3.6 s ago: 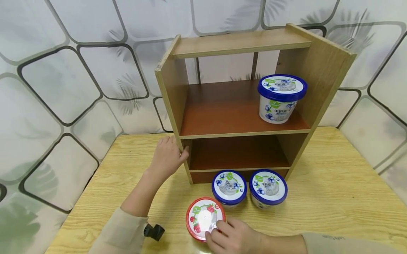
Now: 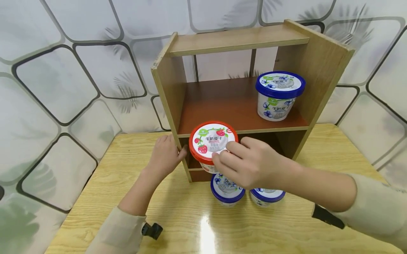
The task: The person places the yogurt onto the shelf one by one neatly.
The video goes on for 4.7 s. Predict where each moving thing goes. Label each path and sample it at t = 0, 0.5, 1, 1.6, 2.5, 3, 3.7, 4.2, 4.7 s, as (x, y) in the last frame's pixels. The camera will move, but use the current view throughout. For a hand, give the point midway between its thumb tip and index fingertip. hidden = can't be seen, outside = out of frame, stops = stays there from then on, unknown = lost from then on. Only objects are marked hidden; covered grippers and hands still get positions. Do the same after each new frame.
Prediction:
red-lidded strawberry yogurt tub: (212, 145) (212, 133) (207, 124) (209, 111) (211, 102) stops
right hand: (217, 159) (217, 145) (212, 136) (209, 113) (208, 103) (209, 103) (211, 125) (218, 139) (230, 140)

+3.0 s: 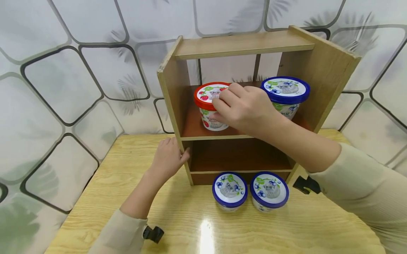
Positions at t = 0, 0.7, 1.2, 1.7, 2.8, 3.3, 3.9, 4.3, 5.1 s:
right hand: (214, 107) (215, 129) (222, 143) (234, 145) (251, 160) (259, 172) (267, 183) (268, 197) (270, 206)

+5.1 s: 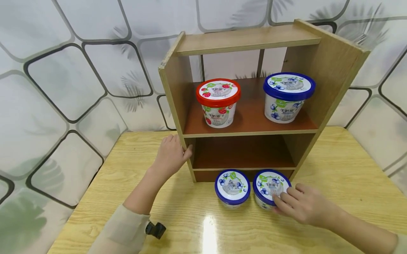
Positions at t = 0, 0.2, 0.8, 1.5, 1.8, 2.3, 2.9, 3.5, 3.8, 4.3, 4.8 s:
blue-lidded blueberry yogurt tub: (272, 189) (273, 189) (273, 189) (272, 190) (273, 189) (274, 186) (276, 177) (276, 168) (275, 163) (276, 158) (277, 154)
right hand: (273, 203) (273, 205) (273, 205) (276, 205) (276, 203) (278, 200) (279, 190) (280, 182) (278, 178) (278, 172) (277, 167)

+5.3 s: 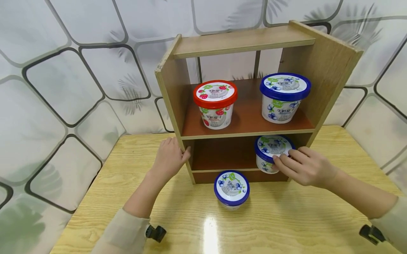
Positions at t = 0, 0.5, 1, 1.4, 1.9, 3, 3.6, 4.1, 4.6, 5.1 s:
right hand: (275, 163) (275, 160) (276, 155) (275, 154) (273, 160) (264, 181) (253, 198) (244, 203) (237, 207) (231, 207)

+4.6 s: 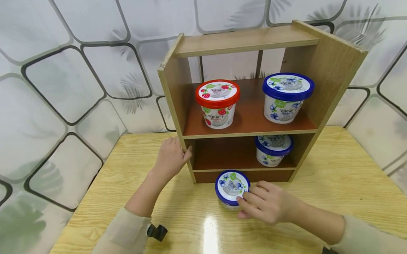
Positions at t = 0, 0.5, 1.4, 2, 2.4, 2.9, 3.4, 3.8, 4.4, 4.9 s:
blue-lidded blueberry yogurt tub: (233, 189) (233, 189) (232, 190) (232, 190) (232, 189) (231, 189) (229, 187) (229, 178) (229, 172) (226, 164)
right hand: (238, 207) (232, 207) (230, 202) (232, 201) (232, 201) (232, 201) (231, 198) (229, 191) (228, 182) (225, 175)

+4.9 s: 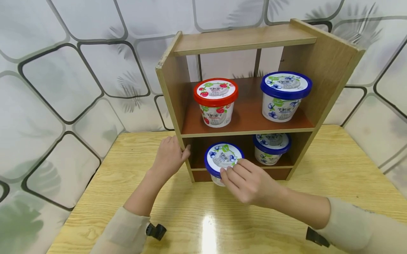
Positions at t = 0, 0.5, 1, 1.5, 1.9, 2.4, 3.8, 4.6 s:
blue-lidded blueberry yogurt tub: (225, 163) (224, 159) (222, 157) (222, 154) (223, 152) (224, 149) stops
right hand: (223, 174) (222, 167) (220, 163) (221, 161) (223, 158) (225, 153) (228, 151) (229, 157)

